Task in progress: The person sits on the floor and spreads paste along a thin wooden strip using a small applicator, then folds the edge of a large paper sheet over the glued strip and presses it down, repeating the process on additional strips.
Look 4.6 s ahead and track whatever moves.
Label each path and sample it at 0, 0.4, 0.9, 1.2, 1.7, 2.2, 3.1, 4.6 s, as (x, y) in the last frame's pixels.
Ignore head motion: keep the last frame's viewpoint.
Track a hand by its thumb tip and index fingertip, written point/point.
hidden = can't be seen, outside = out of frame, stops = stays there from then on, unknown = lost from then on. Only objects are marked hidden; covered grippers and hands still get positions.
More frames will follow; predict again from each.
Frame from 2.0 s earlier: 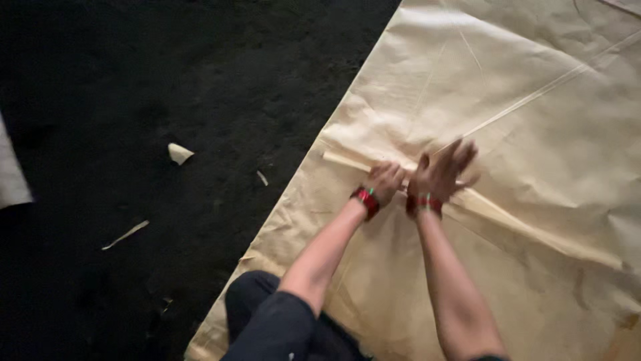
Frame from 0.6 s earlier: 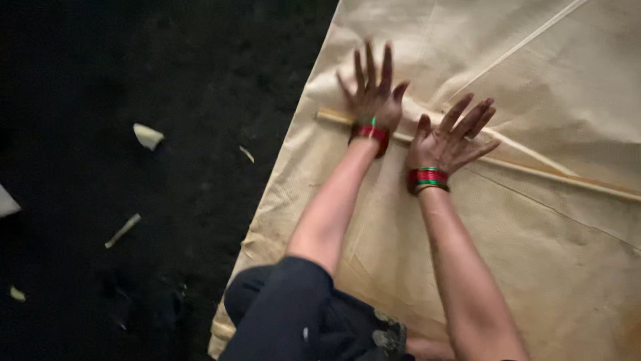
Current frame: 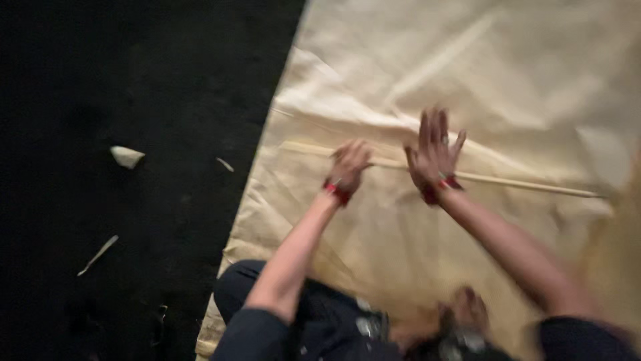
thin rolled tan paper tube on a rod: (436, 171) (388, 249) (395, 219) (407, 228) (411, 242) (405, 235) (386, 252) (378, 247)
left hand: (374, 158)/(373, 147) (329, 237)/(325, 233) (348, 210)/(343, 204) (367, 217)/(359, 211) (361, 230)/(363, 229) (364, 231)/(374, 222) (370, 255)/(375, 246) (374, 255)/(379, 244)
right hand: (405, 139)/(429, 103) (475, 263)/(515, 247) (478, 201)/(517, 180) (478, 208)/(521, 186) (462, 230)/(499, 210) (445, 253)/(445, 249) (427, 267)/(429, 242) outside

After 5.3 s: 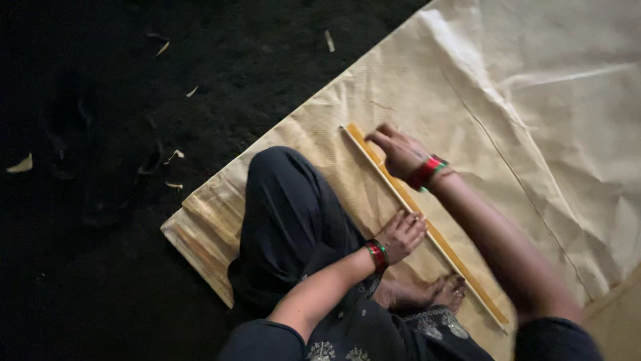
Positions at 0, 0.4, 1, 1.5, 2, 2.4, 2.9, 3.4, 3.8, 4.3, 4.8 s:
thin rolled tan paper tube on a rod: (419, 218) (421, 216) (422, 217) (420, 217) (419, 215) (419, 216) (418, 217) (414, 215) (416, 217) (384, 199) (385, 200)
left hand: (416, 241)/(423, 226) (424, 245)/(431, 229) (428, 247)/(431, 234) (428, 246)/(432, 231) (426, 246)/(431, 232) (425, 246)/(429, 232) (423, 247)/(428, 234) (418, 244)/(422, 232) (409, 237)/(418, 222) (376, 218)/(389, 207) (371, 212)/(386, 200)
right hand: (391, 154)/(366, 139) (381, 144)/(363, 138) (387, 146)/(362, 131) (389, 145)/(362, 131) (390, 149)/(367, 139) (404, 172)/(383, 161) (411, 194)/(394, 176) (412, 205)/(400, 185) (447, 235)/(436, 219) outside outside

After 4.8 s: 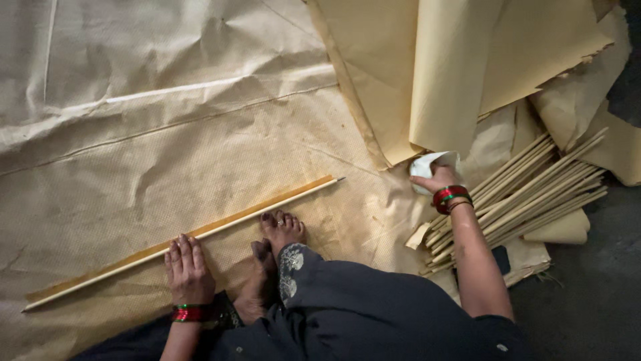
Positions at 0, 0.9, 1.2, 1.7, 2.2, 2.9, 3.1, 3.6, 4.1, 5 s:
thin rolled tan paper tube on a rod: (190, 237) (202, 225) (208, 220) (211, 219) (215, 219) (216, 221) (217, 220) (215, 221) (214, 221) (210, 224)
left hand: (198, 257)/(191, 236) (232, 236)/(220, 218) (248, 230)/(237, 212) (248, 230)/(236, 211) (248, 229)/(235, 210) (242, 236)/(237, 214) (240, 237)/(234, 216) (235, 239)/(230, 216) (234, 240)/(229, 216) (227, 237)/(224, 217)
right hand: (407, 177)/(424, 164) (214, 204)/(184, 217) (177, 231)/(166, 235) (185, 231)/(171, 234) (205, 223)/(190, 227) (215, 219)/(202, 222) (223, 214)/(215, 217) (248, 201)/(234, 209) (300, 183)/(280, 189) (341, 163)/(319, 172)

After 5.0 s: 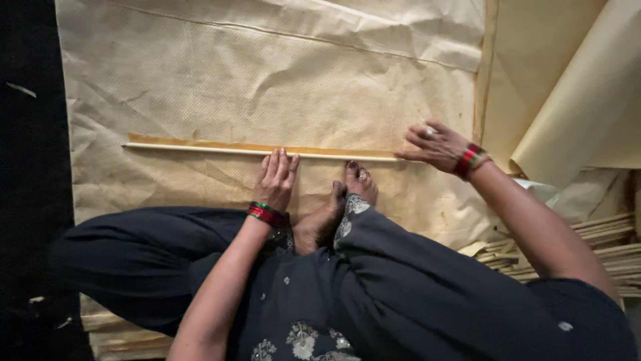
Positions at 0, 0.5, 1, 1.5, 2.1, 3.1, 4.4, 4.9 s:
thin rolled tan paper tube on a rod: (278, 153) (279, 154) (278, 153) (279, 153) (287, 154) (299, 144) (299, 106) (280, 172)
left hand: (289, 172)/(295, 152) (289, 173)/(295, 153) (288, 174)/(295, 154) (291, 173)/(297, 153) (293, 174)/(299, 154) (273, 105)/(259, 75) (271, 100)/(273, 87) (225, 166)/(197, 142)
right hand: (422, 152)/(396, 152) (440, 153)/(411, 152) (455, 153)/(424, 154) (424, 152)/(392, 153) (426, 158)/(413, 149) (329, 125)/(354, 96) (374, 132)/(392, 105) (350, 162)/(377, 137)

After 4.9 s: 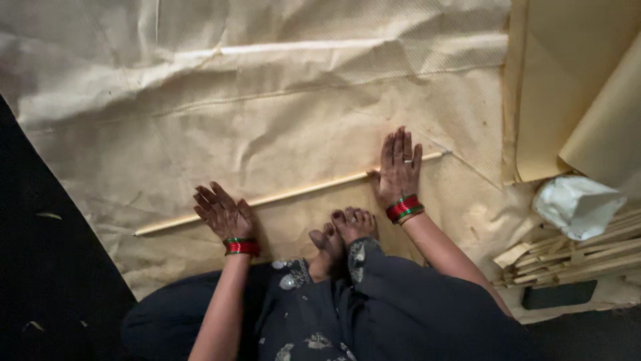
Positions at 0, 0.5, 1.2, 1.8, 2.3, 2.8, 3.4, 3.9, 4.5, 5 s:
thin rolled tan paper tube on a rod: (295, 193) (283, 144) (306, 195) (298, 151) (305, 194) (294, 151) (296, 181) (289, 142) (305, 195) (296, 156)
left hand: (243, 196)/(211, 180) (198, 119)/(159, 102) (251, 198)/(218, 185) (231, 163)/(195, 148) (213, 205)/(172, 202) (170, 120)/(106, 99) (277, 180)/(249, 162) (250, 96)/(219, 68) (246, 207)/(223, 193) (201, 126)/(158, 112)
right hand: (365, 166)/(391, 130) (403, 61)/(435, 18) (384, 173)/(417, 142) (378, 129)/(406, 82) (397, 176)/(435, 147) (390, 77)/(426, 37) (382, 178)/(408, 141) (380, 88)/(408, 45) (363, 180)/(388, 144) (340, 86)/(368, 41)

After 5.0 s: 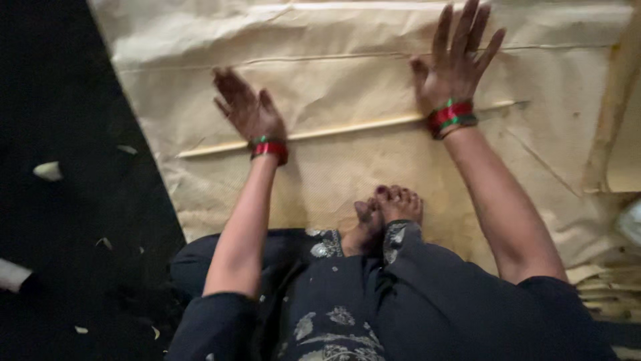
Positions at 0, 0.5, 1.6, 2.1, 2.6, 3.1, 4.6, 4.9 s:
thin rolled tan paper tube on a rod: (351, 128) (350, 172) (360, 177) (365, 136) (363, 165) (349, 131) (361, 127) (359, 158)
left hand: (263, 88)/(227, 69) (342, 175)/(321, 152) (296, 182)/(281, 169) (261, 107)/(226, 88) (252, 167)/(224, 151) (224, 84)/(189, 55) (259, 139)/(249, 132) (266, 172)/(231, 158)
right hand: (410, 58)/(450, 11) (452, 176)/(476, 148) (430, 181)/(458, 147) (437, 70)/(476, 28) (452, 167)/(479, 138) (462, 83)/(508, 45) (457, 143)/(481, 112) (431, 154)/(474, 116)

